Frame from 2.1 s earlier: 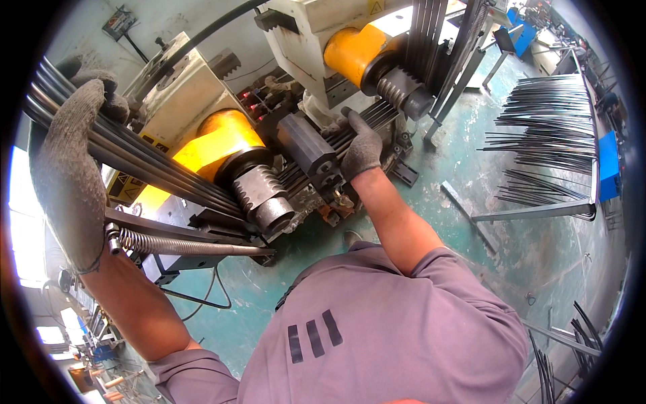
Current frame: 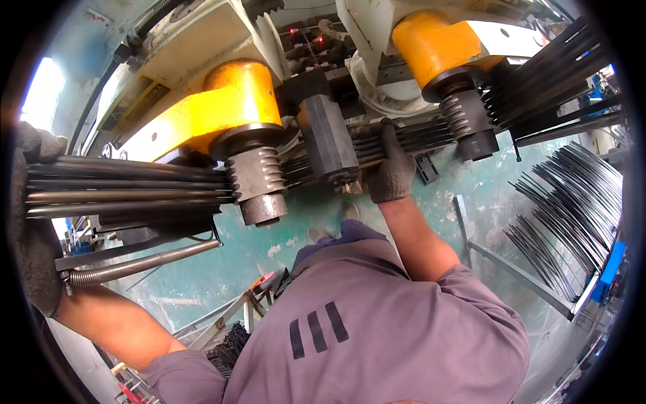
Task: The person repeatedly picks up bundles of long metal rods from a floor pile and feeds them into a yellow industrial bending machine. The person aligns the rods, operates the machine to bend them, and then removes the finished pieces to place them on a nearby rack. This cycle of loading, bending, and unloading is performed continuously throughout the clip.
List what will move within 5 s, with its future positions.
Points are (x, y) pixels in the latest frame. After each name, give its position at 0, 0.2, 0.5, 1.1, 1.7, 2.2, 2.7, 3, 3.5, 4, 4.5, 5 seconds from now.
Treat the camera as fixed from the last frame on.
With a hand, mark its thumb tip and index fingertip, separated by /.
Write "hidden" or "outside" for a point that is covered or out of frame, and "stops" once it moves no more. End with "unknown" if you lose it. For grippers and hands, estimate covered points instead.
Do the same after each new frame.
bundle of dark metal rods: (363, 150) (364, 149) (374, 157) (494, 312) (550, 315) hidden hidden hidden hidden hidden hidden hidden
bundle of dark metal rods: hidden hidden hidden hidden hidden hidden hidden hidden hidden hidden outside (236, 372)
right hand: (389, 129)/(384, 122) (389, 128)/(382, 122) (385, 125)/(381, 122) (504, 260)/(495, 254) (571, 300)/(570, 303) (573, 261)/(579, 263) (393, 294)/(391, 283) (270, 379)/(249, 369) (250, 383)/(236, 368) (244, 380)/(243, 374) (238, 393)/(246, 391) (380, 353)/(380, 342)

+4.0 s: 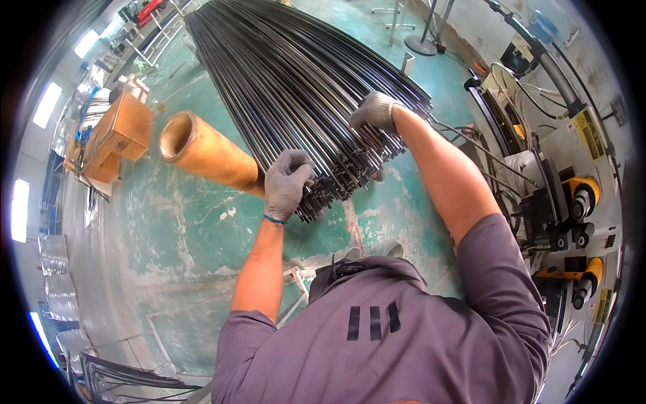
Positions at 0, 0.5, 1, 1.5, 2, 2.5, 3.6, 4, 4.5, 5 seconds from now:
bundle of dark metal rods: hidden (299, 77) (343, 119) (352, 175) (454, 224) (493, 230) (526, 244) (527, 242) (517, 263) (505, 221)
left hand: (309, 165)/(308, 156) (341, 206)/(347, 197) (395, 181)/(405, 184) (441, 195)/(442, 200) (523, 185)/(522, 183) (517, 116)/(519, 116) (516, 114)/(519, 121) (499, 100)/(504, 103) (511, 102)/(514, 110) (514, 114)/(517, 121)
right hand: (357, 124)/(363, 126) (347, 109)/(350, 122) (477, 300)/(479, 297) (475, 338)/(477, 339) (505, 310)/(507, 300) (535, 313)/(536, 307) (559, 273)/(557, 273) (551, 269)/(549, 269) (556, 291)/(556, 287) (548, 284)/(547, 283)

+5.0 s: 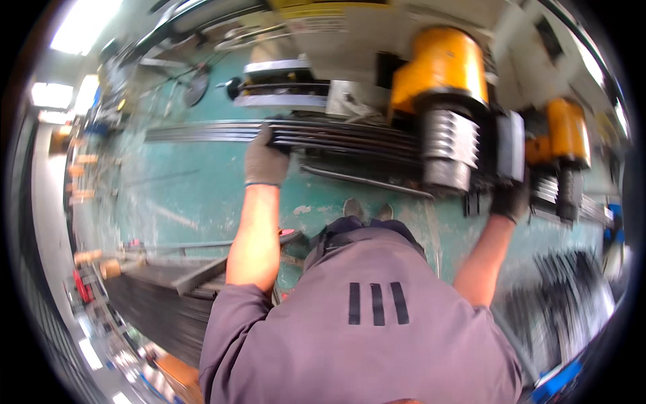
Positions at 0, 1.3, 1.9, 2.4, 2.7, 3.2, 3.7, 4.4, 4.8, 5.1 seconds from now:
bundle of dark metal rods: (409, 147) (307, 130) (441, 162) (441, 162) (441, 162) (497, 149) (485, 139) (507, 161) stops
left hand: (262, 122)/(275, 115) (144, 141)/(155, 130) (239, 175)/(253, 171) (289, 166)/(296, 162) (284, 161)/(297, 157) (242, 136)/(266, 132) (153, 70)/(187, 45) unknown
right hand: (517, 170)/(515, 162) (461, 235)/(451, 235) (444, 221)/(437, 227) (456, 220)/(450, 225) (464, 230)/(459, 227) (538, 153)/(532, 146) (536, 151)/(533, 145) (532, 150)/(526, 145) (530, 145)/(524, 139) (530, 145)/(522, 137)

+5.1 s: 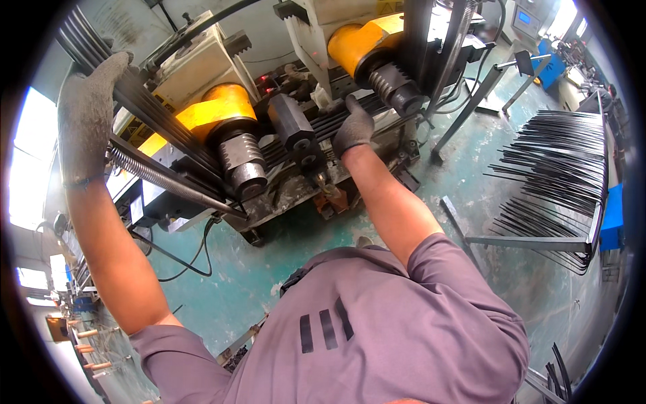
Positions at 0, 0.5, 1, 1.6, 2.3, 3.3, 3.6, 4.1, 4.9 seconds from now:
bundle of dark metal rods: (323, 125) (322, 128) (324, 129) (320, 139) (318, 140) (494, 243) (573, 283) (597, 224) hidden
left hand: (122, 58)/(120, 63) (109, 51)/(111, 31) (101, 48)/(108, 40) (111, 95)/(116, 83) (110, 94)/(113, 79) (183, 275)/(186, 252) (401, 273)/(408, 265) (527, 225)/(523, 219) (485, 257)/(478, 255)
right hand: (350, 95)/(343, 96) (349, 96)/(344, 98) (350, 96)/(342, 99) (346, 109)/(340, 109) (337, 117)/(331, 119) (507, 220)/(498, 221) (585, 257)/(580, 260) (592, 207)/(597, 196) (562, 195)/(563, 187)

